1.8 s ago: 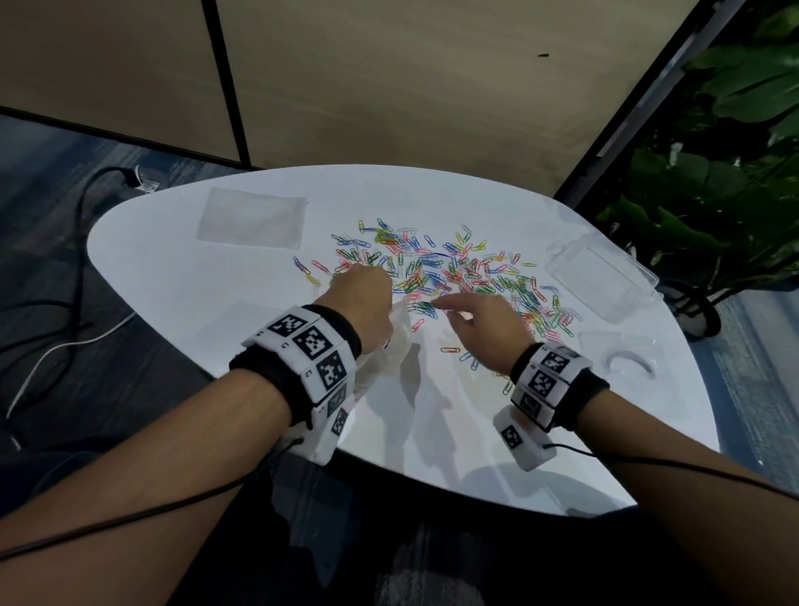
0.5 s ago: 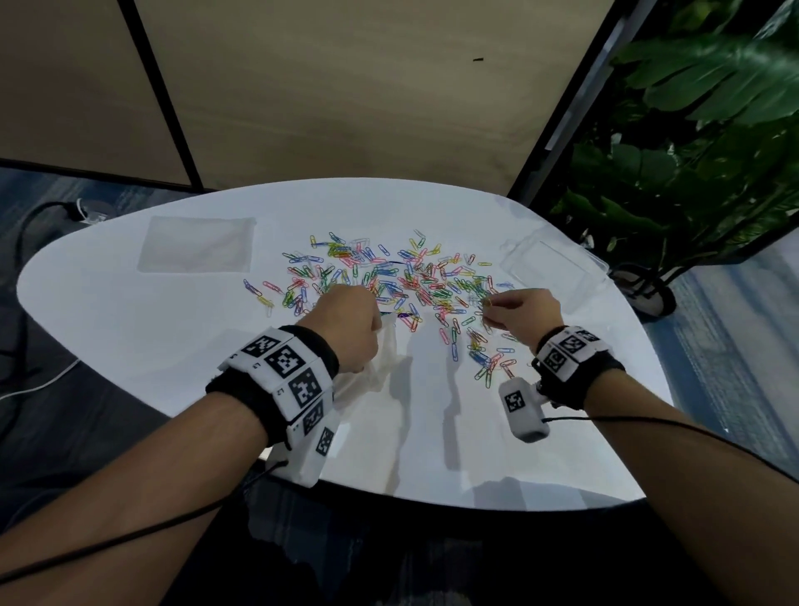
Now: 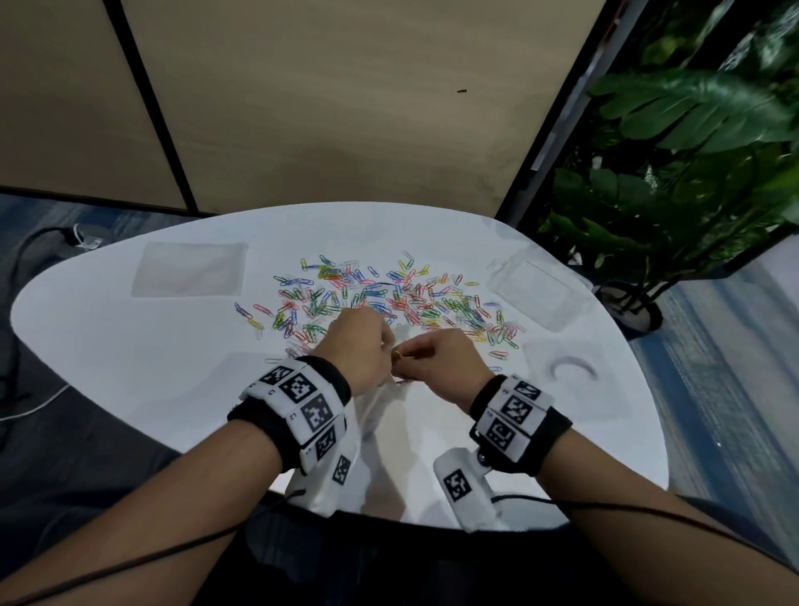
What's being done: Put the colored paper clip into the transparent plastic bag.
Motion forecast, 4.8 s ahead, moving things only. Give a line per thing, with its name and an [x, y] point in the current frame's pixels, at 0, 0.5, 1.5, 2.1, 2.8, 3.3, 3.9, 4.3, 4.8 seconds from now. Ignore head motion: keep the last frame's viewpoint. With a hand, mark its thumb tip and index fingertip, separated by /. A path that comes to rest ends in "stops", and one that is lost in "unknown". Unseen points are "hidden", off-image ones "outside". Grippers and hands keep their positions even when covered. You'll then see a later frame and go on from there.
transparent plastic bag with clips: [375, 395] [375, 402] [364, 388] [361, 387] [366, 399] [368, 396] [362, 384] [352, 385] [366, 384]
pinch of colored paper clips: hidden hidden [481, 384] [439, 354] [385, 362] hidden hidden hidden hidden
left hand: [384, 343]/[392, 344] [383, 345]/[399, 357] [346, 350]/[361, 349] [345, 347]/[357, 351] [369, 339]/[383, 337] [367, 339]/[382, 343] [346, 336]/[362, 335] [330, 339]/[348, 335] [355, 339]/[368, 345]
right hand: [399, 367]/[390, 363] [396, 371]/[390, 380] [469, 413]/[492, 374] [443, 356]/[443, 364] [386, 373]/[379, 365] [398, 357]/[373, 360] [446, 369]/[465, 338] [439, 339]/[430, 337] [434, 319]/[431, 310]

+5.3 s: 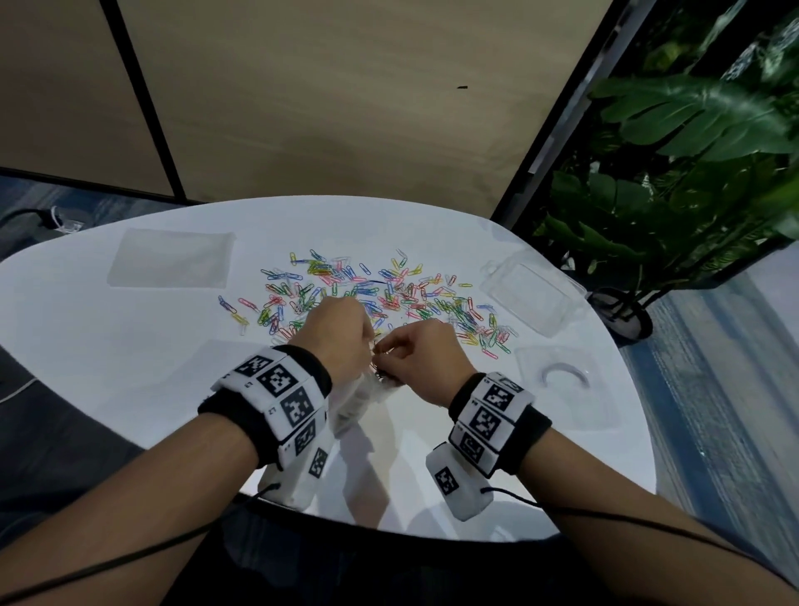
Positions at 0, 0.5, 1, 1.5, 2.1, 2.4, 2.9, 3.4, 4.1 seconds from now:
transparent plastic bag with clips: [357, 400] [349, 403] [348, 388] [342, 386] [348, 387] [350, 392] [356, 396] [361, 382] [359, 384]
pinch of colored paper clips: hidden hidden hidden hidden [422, 316] [367, 345] hidden hidden hidden
left hand: [358, 338]/[372, 339] [352, 341]/[370, 342] [337, 339]/[350, 344] [322, 339]/[338, 343] [331, 336]/[347, 339] [350, 340]/[360, 334] [359, 339]/[378, 348] [355, 334]/[367, 332] [347, 335]/[363, 345]
right hand: [381, 363]/[375, 360] [383, 378]/[376, 400] [433, 404]/[461, 361] [418, 348]/[397, 323] [422, 315]/[423, 319] [375, 343]/[373, 343] [384, 366]/[364, 360] [490, 359]/[472, 316] [464, 319]/[468, 312]

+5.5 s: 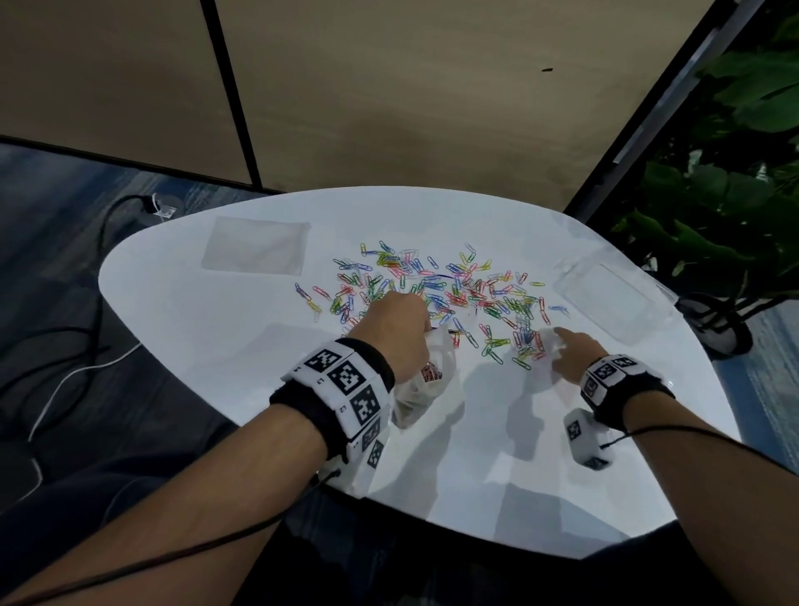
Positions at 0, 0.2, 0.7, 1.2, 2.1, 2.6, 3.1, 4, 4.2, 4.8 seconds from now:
pinch of colored paper clips: hidden hidden [513, 339] [484, 313] hidden hidden hidden hidden hidden hidden
left hand: [409, 331]/[420, 339] [411, 331]/[420, 337] [414, 335]/[427, 338] [418, 333]/[426, 338] [419, 329]/[432, 334] [415, 327]/[425, 331] [410, 329]/[424, 339] [427, 323]/[430, 323] [431, 325]/[434, 321] [409, 326]/[417, 325]
right hand: [560, 362]/[553, 342] [543, 355]/[545, 339] [530, 345]/[511, 353] [496, 318]/[485, 306] [437, 345]/[429, 350] [505, 364]/[528, 347] [485, 319]/[502, 290] [465, 310]/[455, 307] [446, 353]/[439, 341] [528, 310]/[521, 297]

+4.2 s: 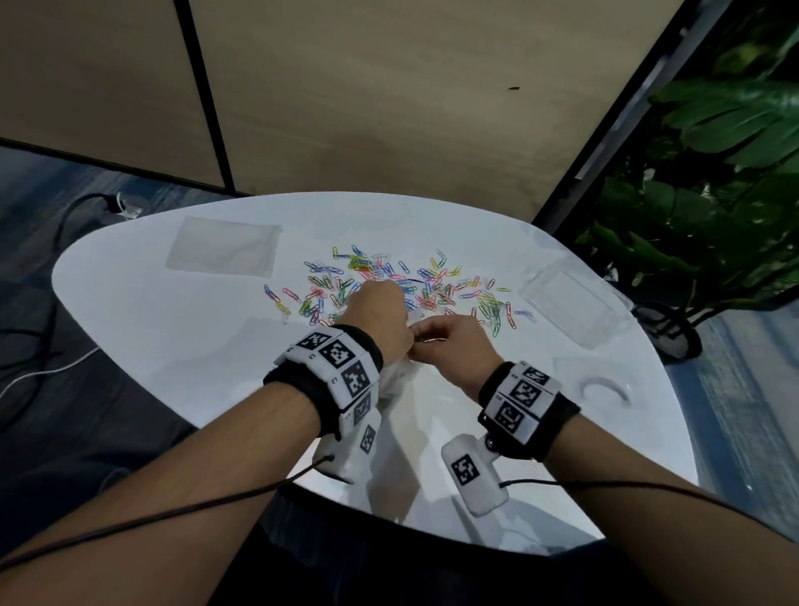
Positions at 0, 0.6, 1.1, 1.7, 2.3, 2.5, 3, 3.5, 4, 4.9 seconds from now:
pinch of colored paper clips: hidden [492, 306] [474, 320] [434, 304] hidden hidden hidden hidden hidden hidden
left hand: [397, 325]/[401, 321] [375, 326]/[384, 325] [371, 326]/[380, 330] [380, 319]/[387, 321] [381, 321]/[389, 326] [382, 325]/[392, 327] [375, 322]/[382, 326] [371, 324]/[376, 323] [375, 327]/[379, 329] [381, 324]/[385, 325]
right hand: [412, 353]/[405, 341] [494, 313]/[487, 301] [481, 322]/[477, 322] [441, 304]/[431, 298] [412, 341]/[388, 344] [407, 340]/[389, 341] [468, 356]/[472, 337] [477, 328]/[477, 326] [429, 336]/[445, 322] [411, 323]/[402, 324]

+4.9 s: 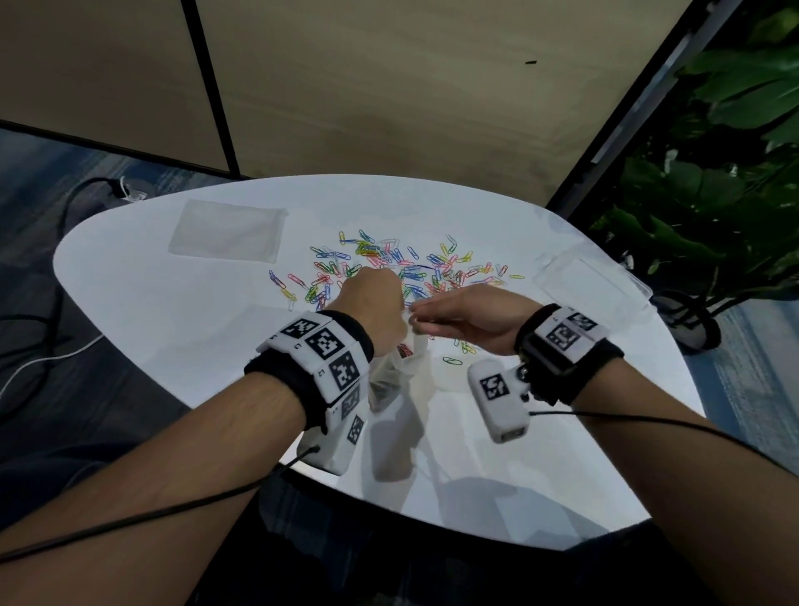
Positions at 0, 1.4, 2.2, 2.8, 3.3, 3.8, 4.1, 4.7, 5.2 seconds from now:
transparent plastic bag with clips: [395, 369] [249, 348] [286, 348] [285, 362] [289, 347] [290, 344] [295, 345] [287, 356] [195, 303]
pinch of colored paper clips: hidden [397, 312] [327, 290] hidden hidden hidden hidden hidden hidden
pinch of colored paper clips: hidden hidden hidden hidden hidden [391, 323] [404, 321] [296, 315] hidden
left hand: [390, 311]/[394, 312] [235, 293]/[258, 298] [278, 300]/[293, 311] [282, 297]/[301, 305] [269, 295]/[283, 303] [279, 294]/[293, 298] [285, 295]/[298, 300] [279, 297]/[293, 301] [154, 258]/[175, 259]
right hand: [422, 310]/[412, 312] [408, 325]/[407, 314] [329, 285]/[321, 279] [309, 319]/[296, 321] [432, 373]/[455, 324] [400, 322]/[392, 320] [410, 319]/[409, 324] [305, 316]/[295, 311] [284, 361]/[258, 357]

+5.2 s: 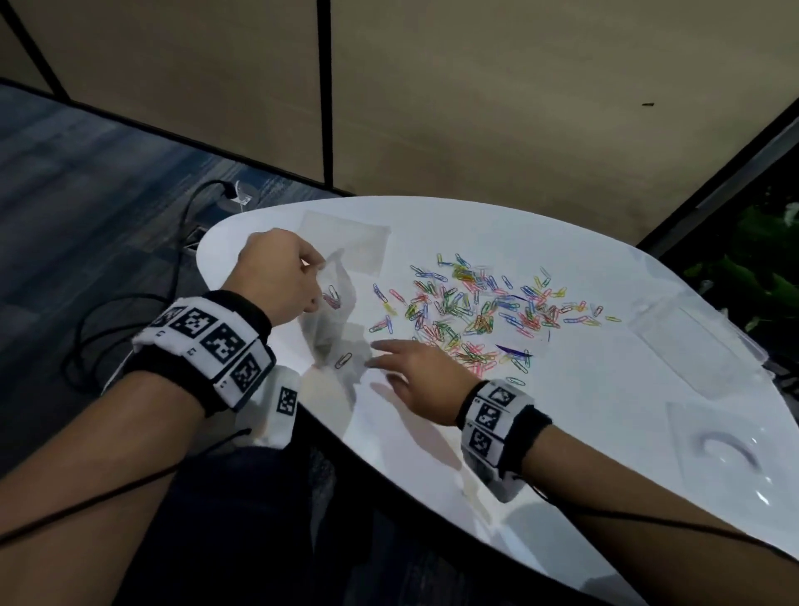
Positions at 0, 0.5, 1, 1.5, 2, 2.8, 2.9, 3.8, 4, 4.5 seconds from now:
transparent plastic bag with clips: [330, 310] [313, 321] [353, 340] [396, 345] [412, 365] [412, 349] [411, 349] [407, 364] [408, 368] [412, 361]
pinch of colored paper clips: hidden hidden [414, 357] [477, 297] hidden hidden hidden hidden hidden hidden
pinch of colored paper clips: hidden hidden hidden hidden hidden [482, 357] [469, 355] [432, 315] [425, 328] hidden
left hand: [304, 266]/[319, 268] [292, 286]/[309, 281] [348, 296]/[360, 293] [397, 302]/[404, 305] [421, 310]/[435, 320] [401, 303]/[409, 310] [402, 304]/[410, 309] [411, 302]/[418, 306] [421, 307]/[427, 313] [409, 305]/[419, 315]
right hand: [394, 374]/[369, 366] [364, 327]/[366, 292] [427, 360]/[423, 360] [481, 298]/[477, 291] [439, 338]/[426, 341] [484, 389]/[490, 339] [480, 386]/[466, 346] [440, 321]/[434, 320] [429, 344]/[420, 331] [452, 324]/[445, 315]

